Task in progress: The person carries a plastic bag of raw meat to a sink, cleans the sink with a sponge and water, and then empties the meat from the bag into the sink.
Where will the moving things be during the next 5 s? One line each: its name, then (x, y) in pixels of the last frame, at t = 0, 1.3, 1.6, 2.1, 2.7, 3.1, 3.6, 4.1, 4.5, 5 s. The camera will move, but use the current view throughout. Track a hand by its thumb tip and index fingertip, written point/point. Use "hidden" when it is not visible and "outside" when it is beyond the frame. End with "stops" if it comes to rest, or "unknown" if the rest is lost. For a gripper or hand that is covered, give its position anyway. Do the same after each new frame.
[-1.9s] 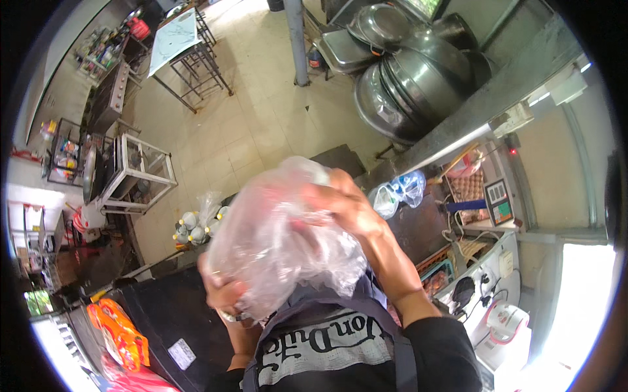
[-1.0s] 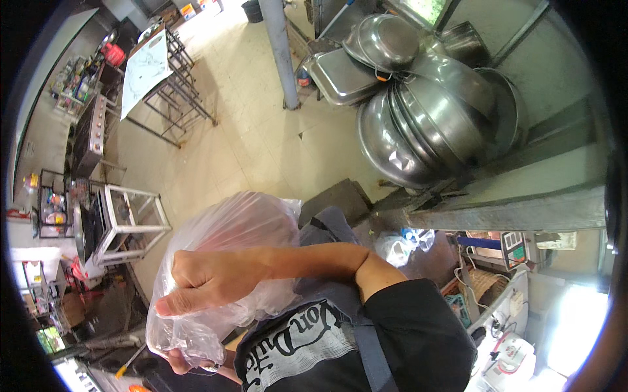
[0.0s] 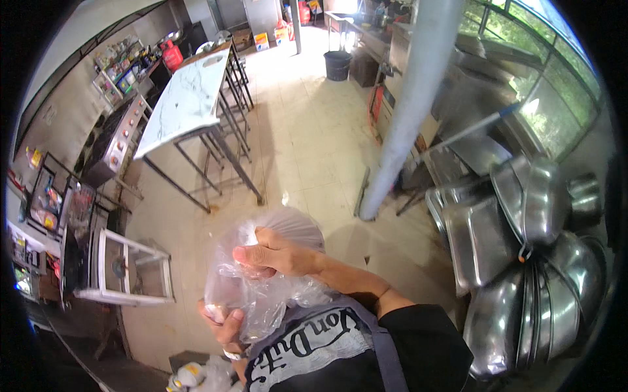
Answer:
clear plastic bag of raw meat: (263, 269) (314, 10) (324, 1) outside (363, 0) (365, 15) (367, 24) (366, 23) (365, 25) (363, 28)
left hand: (233, 315)/(206, 296) (300, 10)/(301, 13) (308, 1)/(311, 3) outside outside (356, 7)/(356, 9) (360, 14)/(360, 18) (353, 15)/(353, 17) (354, 17)/(354, 21) (352, 19)/(351, 22)
right hand: (236, 257)/(265, 276) (327, 0)/(329, 9) outside/(334, 1) outside outside (369, 10)/(370, 13) (400, 5)/(402, 5) (399, 43)/(399, 44) (393, 67)/(401, 68) (398, 53)/(400, 53)

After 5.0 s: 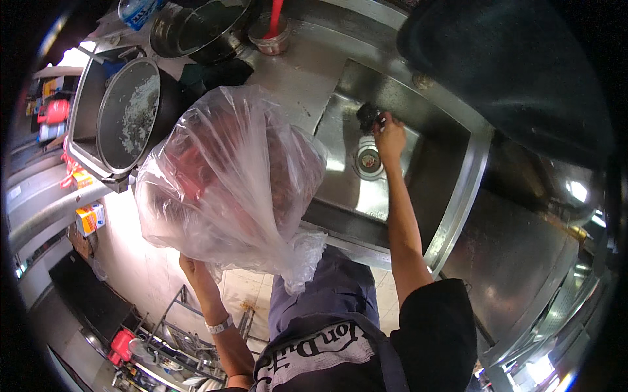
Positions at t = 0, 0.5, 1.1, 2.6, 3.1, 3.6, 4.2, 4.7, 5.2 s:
dark steel wool scourer: (370, 118) (315, 45) stops
yellow-green sponge: (389, 146) (389, 146) (389, 145) (313, 53) stops
small clump of food scraps: (369, 161) (369, 161) (369, 161) (369, 161) (370, 160) (369, 159) (370, 158) (402, 165) (375, 232)
left hand: (192, 245)/(195, 236) (191, 246)/(197, 235) (188, 249)/(187, 239) (190, 250)/(190, 239) (189, 251)/(190, 239) (188, 250)/(188, 239) (183, 259)/(179, 246) (283, 313)/(288, 281) (371, 186)/(387, 189)
right hand: (378, 124)/(384, 119) (381, 87)/(395, 81) (393, 150)/(396, 142) (366, 164)/(368, 155) (364, 164)/(364, 160) (363, 159)/(363, 159) (366, 159)/(363, 159) (400, 161)/(399, 156) (379, 228)/(381, 214)

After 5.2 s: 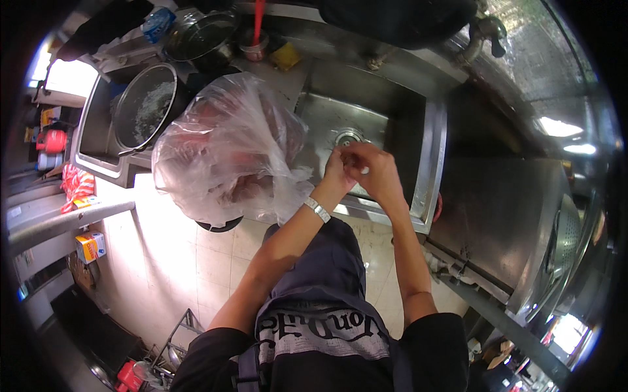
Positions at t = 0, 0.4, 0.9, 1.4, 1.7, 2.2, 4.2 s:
yellow-green sponge: (286, 56) (286, 56) (283, 65) (323, 149) (328, 151) stops
small clump of food scraps: (346, 157) (340, 180) (335, 184) (337, 184) (337, 185) (337, 187) (329, 200)
left hand: (344, 145)/(358, 146) (334, 167)/(345, 166) (328, 172)/(338, 172) (328, 171)/(340, 172) (328, 170)/(338, 170) (328, 172)/(338, 173) (325, 184)/(332, 188)
right hand: (353, 163)/(351, 150) (319, 85)/(320, 78) (277, 64)/(286, 44) (330, 138)/(338, 129) (509, 100)/(504, 81) (529, 63)/(523, 46) outside

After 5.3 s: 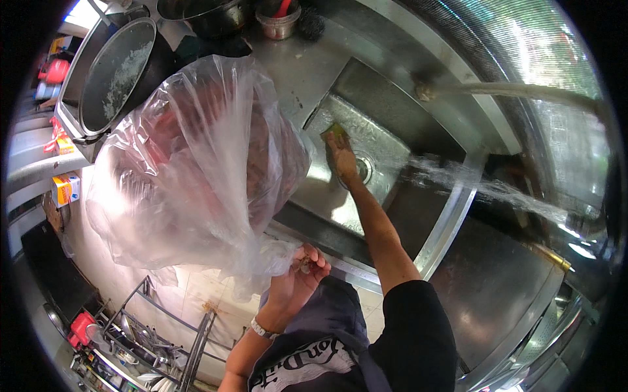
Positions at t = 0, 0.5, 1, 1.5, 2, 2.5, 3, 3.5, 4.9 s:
yellow-green sponge: (335, 135) (362, 145) (353, 140) (419, 127) (386, 102) (360, 126) (348, 148) (317, 135) (402, 169)
small clump of food scraps: (307, 266) (311, 260) (311, 260) (310, 263) (307, 262) (301, 263) (308, 260) (312, 262) (319, 254)
left hand: (300, 248)/(308, 259) (306, 242)/(315, 254) (308, 242)/(317, 253) (306, 245)/(314, 256) (302, 245)/(311, 256) (293, 246)/(303, 257) (304, 240)/(312, 254) (306, 243)/(316, 257) (315, 234)/(324, 248)
right hand: (340, 154)/(340, 141) (358, 163)/(358, 160) (353, 157)/(355, 149) (425, 134)/(421, 131) (388, 107)/(387, 104) (357, 128)/(358, 124) (345, 165)/(346, 163) (315, 146)/(312, 142) (397, 169)/(402, 167)

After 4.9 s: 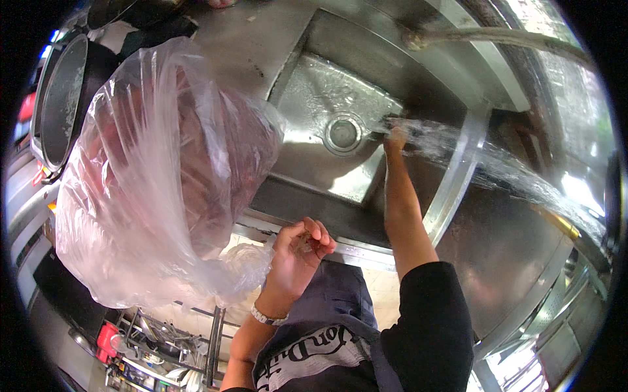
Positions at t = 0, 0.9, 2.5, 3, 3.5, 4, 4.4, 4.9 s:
yellow-green sponge: (396, 125) (306, 118) hidden hidden hidden (382, 174) (382, 174) hidden
small clump of food scraps: (306, 244) (302, 245) (305, 253) (329, 244) (339, 219) (351, 241) (224, 355) (152, 337)
left hand: (299, 221)/(310, 237) (297, 225)/(306, 239) (299, 230)/(311, 241) (323, 219)/(336, 227) (334, 194)/(341, 200) (338, 215)/(356, 225) (191, 340)/(209, 352) (139, 331)/(141, 334)
right hand: (391, 126)/(396, 124) (311, 123)/(308, 119) (354, 185)/(352, 184) (411, 157)/(413, 151) (389, 143)/(378, 138) (444, 94)/(440, 116) (562, 121)/(545, 97) unknown

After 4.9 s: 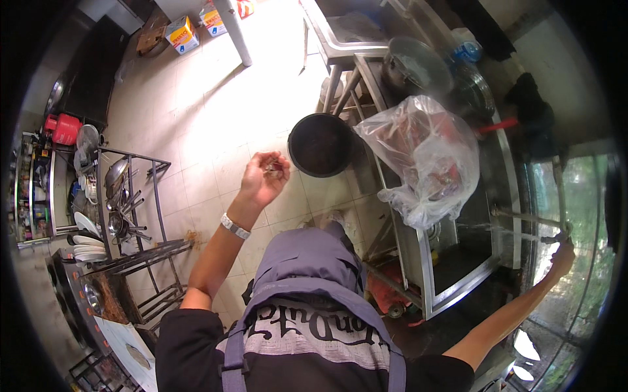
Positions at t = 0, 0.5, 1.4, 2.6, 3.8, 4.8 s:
small clump of food scraps: (274, 169) (233, 111) (234, 4) outside hidden hidden
left hand: (270, 151)/(276, 154) (227, 101)/(231, 99) (232, 1)/outside outside outside outside
right hand: (565, 237)/(566, 240) (568, 208)/(574, 223) (341, 7)/(340, 6) outside outside outside

